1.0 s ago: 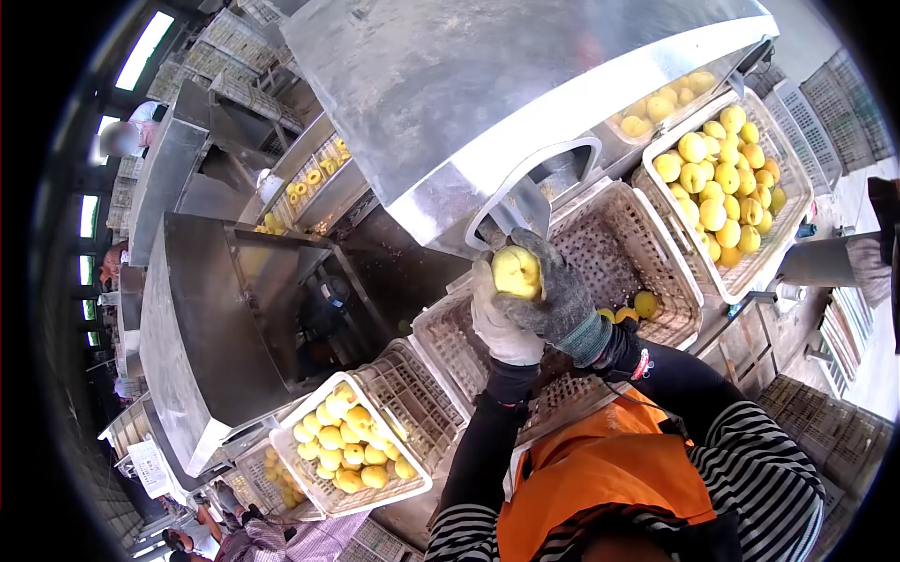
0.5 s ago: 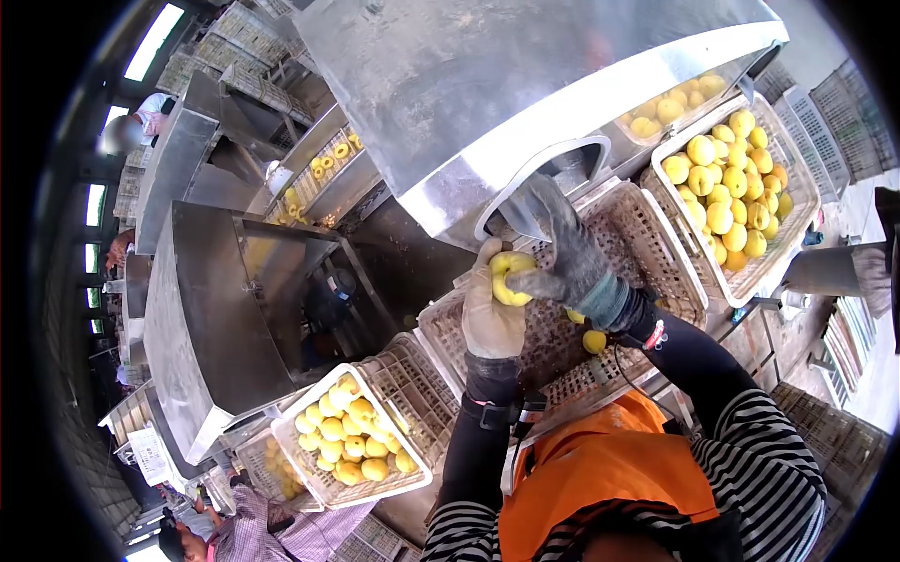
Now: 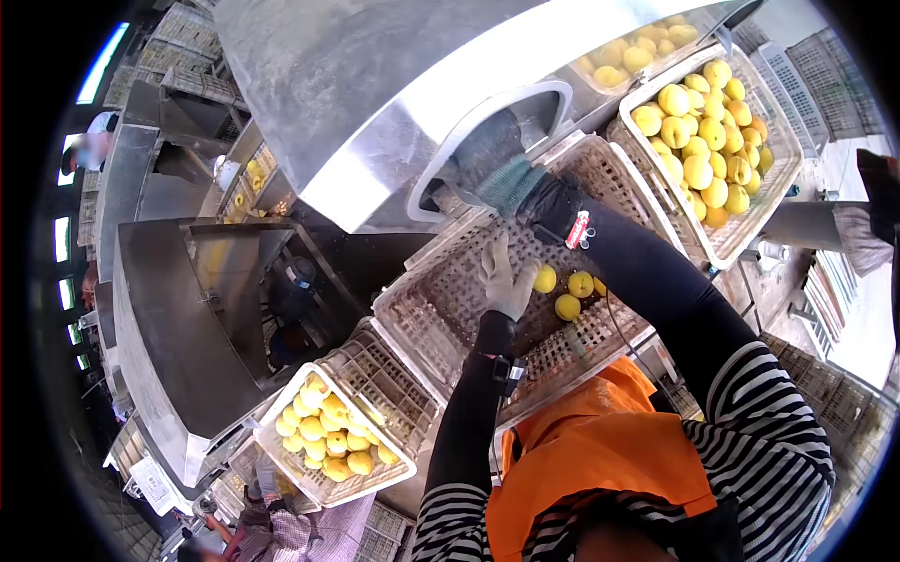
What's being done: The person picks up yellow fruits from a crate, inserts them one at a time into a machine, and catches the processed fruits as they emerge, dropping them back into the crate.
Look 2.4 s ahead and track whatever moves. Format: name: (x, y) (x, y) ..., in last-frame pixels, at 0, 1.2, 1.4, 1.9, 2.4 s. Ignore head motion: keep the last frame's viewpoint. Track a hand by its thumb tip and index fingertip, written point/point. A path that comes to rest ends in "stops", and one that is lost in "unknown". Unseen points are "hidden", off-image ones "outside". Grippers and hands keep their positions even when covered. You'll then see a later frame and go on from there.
yellow peach: (543, 278) (422, 264) (452, 265) (480, 236) hidden
yellow peach: (579, 284) (503, 210) (467, 168) hidden hidden
yellow peach: (567, 306) (567, 306) (567, 306) (555, 282) (545, 260)
left hand: (529, 263)/(519, 244) (381, 282)/(438, 237) (415, 271)/(454, 241) (440, 254)/(462, 222) (555, 283)/(535, 248)
right hand: (441, 140)/(448, 126) (483, 241)/(503, 156) (446, 180)/(480, 120) (453, 276)/(479, 173) (535, 222)/(544, 197)

